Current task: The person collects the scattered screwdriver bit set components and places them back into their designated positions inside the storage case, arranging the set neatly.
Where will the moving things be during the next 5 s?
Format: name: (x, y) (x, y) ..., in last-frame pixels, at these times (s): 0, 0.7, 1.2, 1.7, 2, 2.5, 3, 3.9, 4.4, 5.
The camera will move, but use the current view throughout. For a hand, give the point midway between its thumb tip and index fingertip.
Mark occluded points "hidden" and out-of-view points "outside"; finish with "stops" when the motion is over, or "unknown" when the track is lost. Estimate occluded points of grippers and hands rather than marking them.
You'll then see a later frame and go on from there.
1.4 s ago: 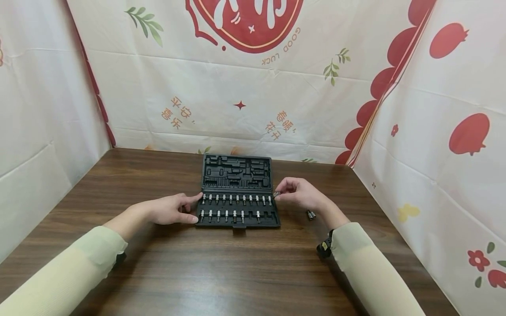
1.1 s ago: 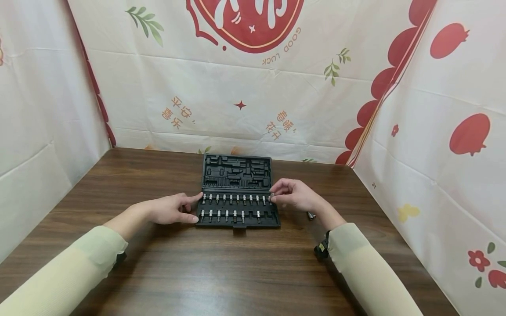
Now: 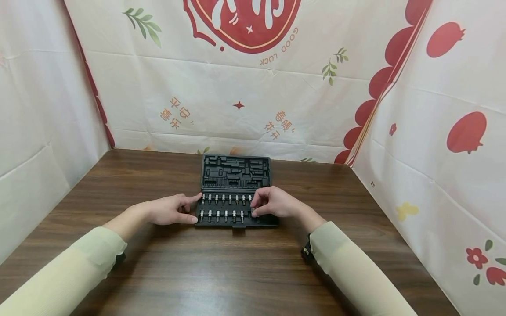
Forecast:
right hand: (261, 211) (257, 214) (255, 211) (256, 212) (256, 212) (256, 211) (256, 211) (278, 201) (306, 204) (321, 213)

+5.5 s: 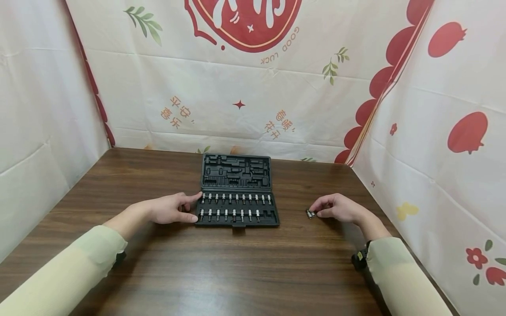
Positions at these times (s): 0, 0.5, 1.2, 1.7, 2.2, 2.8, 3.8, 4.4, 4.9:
silver socket screwdriver bit: (313, 212) (316, 211) (309, 202) (301, 203) (288, 204) (274, 206) (265, 212) stops
right hand: (322, 214) (324, 213) (317, 204) (308, 203) (295, 204) (282, 206) (273, 213) stops

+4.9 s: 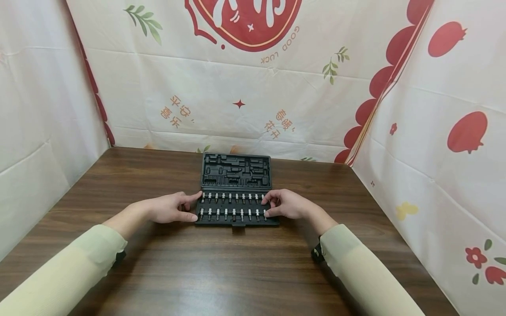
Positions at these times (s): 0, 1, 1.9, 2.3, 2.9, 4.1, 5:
silver socket screwdriver bit: (309, 213) (309, 213) (309, 213) (309, 213) (309, 214) (298, 203) (282, 204)
right hand: (271, 210) (274, 207) (309, 200) (317, 210) (317, 215) (306, 202) (289, 204)

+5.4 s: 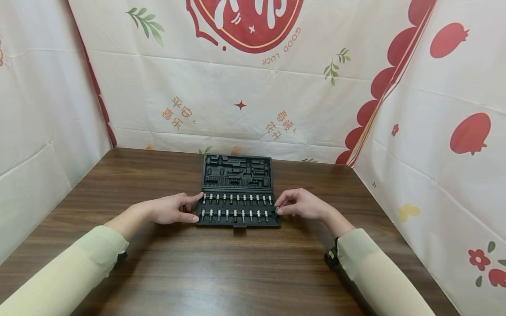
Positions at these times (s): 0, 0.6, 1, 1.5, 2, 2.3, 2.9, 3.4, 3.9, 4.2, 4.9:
right hand: (285, 209) (282, 211) (281, 209) (281, 210) (280, 210) (280, 210) (283, 203) (287, 170) (286, 154) (284, 151) (287, 149)

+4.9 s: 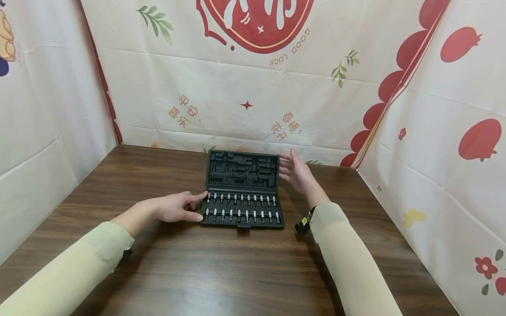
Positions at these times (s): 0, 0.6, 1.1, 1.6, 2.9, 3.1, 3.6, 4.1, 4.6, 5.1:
black plastic bit storage case: (243, 190) (244, 192) (244, 197) (244, 200) (244, 204) stops
left hand: (214, 205) (214, 205) (214, 205) (210, 194) (238, 188) (238, 190) (239, 199) (239, 208) stops
right hand: (292, 151) (294, 157) (293, 170) (290, 176) (287, 193) (281, 194) (267, 202) (266, 210) (266, 214) (261, 214)

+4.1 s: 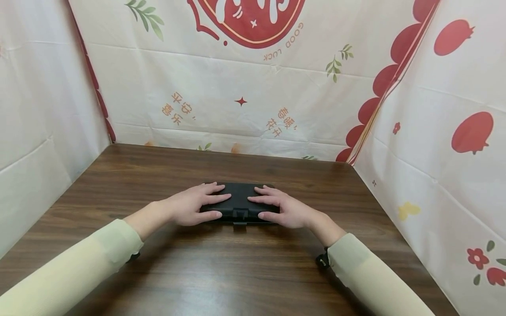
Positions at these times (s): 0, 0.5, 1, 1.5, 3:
right hand: (262, 207) (262, 211) (257, 211) (244, 209) unknown

